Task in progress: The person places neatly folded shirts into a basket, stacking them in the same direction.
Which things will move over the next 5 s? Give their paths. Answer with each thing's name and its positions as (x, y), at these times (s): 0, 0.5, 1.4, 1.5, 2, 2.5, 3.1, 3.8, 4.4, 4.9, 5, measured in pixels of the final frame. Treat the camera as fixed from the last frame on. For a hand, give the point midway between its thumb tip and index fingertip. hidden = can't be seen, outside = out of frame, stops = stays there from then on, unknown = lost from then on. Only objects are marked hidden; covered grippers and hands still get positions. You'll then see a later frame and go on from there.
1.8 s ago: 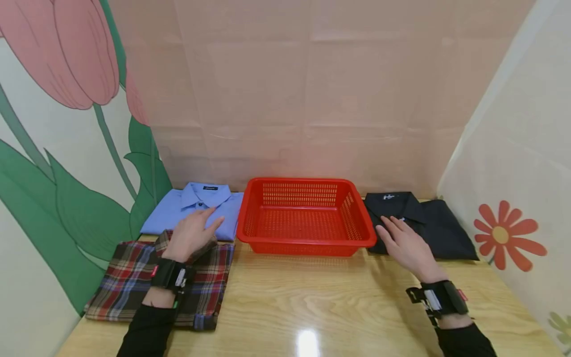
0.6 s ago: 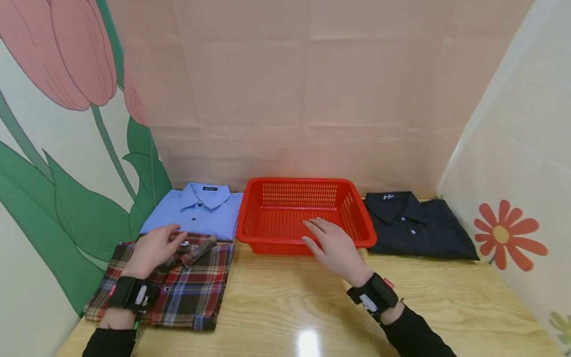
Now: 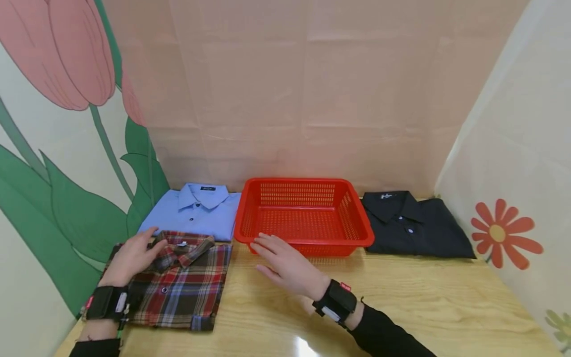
red plaid folded shirt: (163, 282) (163, 282) (163, 282) (164, 281) (168, 279) (167, 276) (175, 252) (197, 228) (225, 216) stops
left hand: (177, 235) (163, 244) (145, 257) (143, 259) (140, 274) (141, 272) (144, 247) (164, 224) (193, 209) stops
right hand: (269, 256) (249, 279) (240, 283) (238, 281) (221, 278) (213, 269) (226, 240) (257, 208) (274, 205) stops

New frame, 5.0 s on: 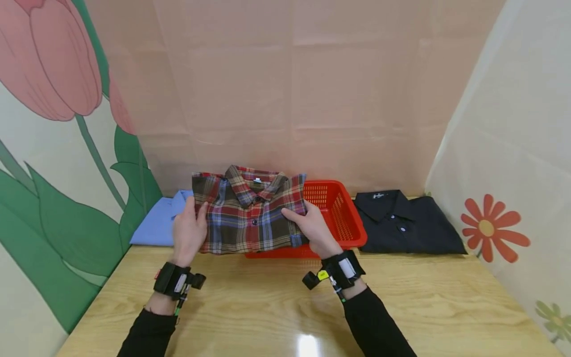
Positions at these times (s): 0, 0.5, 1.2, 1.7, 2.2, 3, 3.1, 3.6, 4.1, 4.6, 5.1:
red plaid folded shirt: (250, 212) (249, 210) (255, 211) (259, 219) (262, 223) stops
left hand: (217, 205) (219, 201) (228, 201) (237, 210) (242, 219) (245, 223) (245, 223) (244, 224) (255, 241) stops
right hand: (298, 206) (299, 210) (305, 211) (309, 219) (314, 227) (316, 229) (317, 228) (314, 222) (306, 233) (305, 243) (305, 245)

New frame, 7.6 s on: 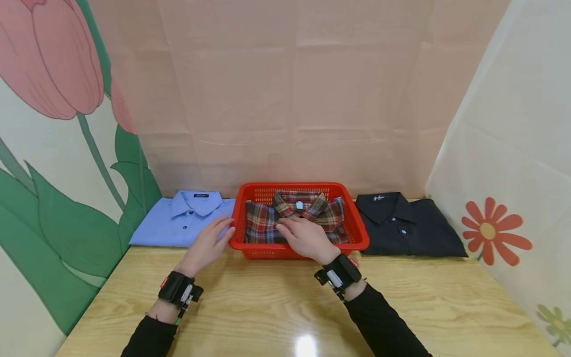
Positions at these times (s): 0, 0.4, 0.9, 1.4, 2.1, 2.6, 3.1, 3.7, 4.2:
light blue folded polo shirt: (184, 221) (184, 221) (184, 221) (184, 221) (183, 223) (182, 233) (183, 234) (184, 235) (185, 243)
left hand: (249, 224) (236, 226) (216, 237) (208, 240) (206, 244) (203, 248) (168, 244) (158, 247) (162, 250)
right hand: (292, 224) (276, 227) (253, 237) (230, 254) (223, 266) (226, 265) (228, 261) (231, 254) (235, 253)

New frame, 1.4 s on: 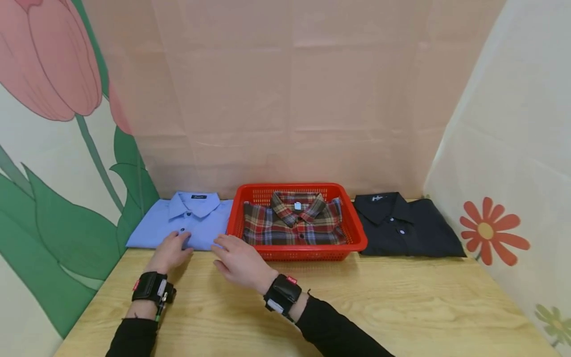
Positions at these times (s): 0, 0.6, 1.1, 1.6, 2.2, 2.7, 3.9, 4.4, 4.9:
light blue folded polo shirt: (181, 223) (181, 225) (179, 235) (180, 235) (181, 236) (182, 244) (180, 250) (177, 247) (177, 234)
left hand: (206, 242) (203, 245) (201, 249) (166, 246) (155, 248) (160, 251) (160, 252) (161, 245) (160, 231)
right hand: (228, 256) (220, 268) (224, 267) (226, 262) (228, 256) (232, 254) (222, 250) (216, 245) (216, 232)

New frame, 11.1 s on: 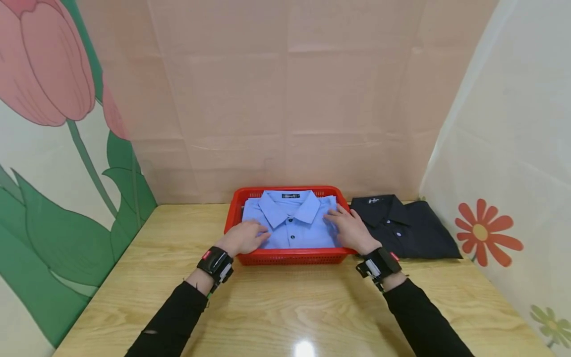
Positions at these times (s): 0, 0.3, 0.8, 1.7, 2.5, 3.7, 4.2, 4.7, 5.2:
left hand: (284, 235) (285, 236) (286, 232) (306, 232) (352, 239) (399, 269) (394, 272) (392, 261) (392, 264)
right hand: (345, 225) (344, 227) (347, 219) (357, 221) (378, 218) (421, 232) (446, 236) (457, 243) unknown

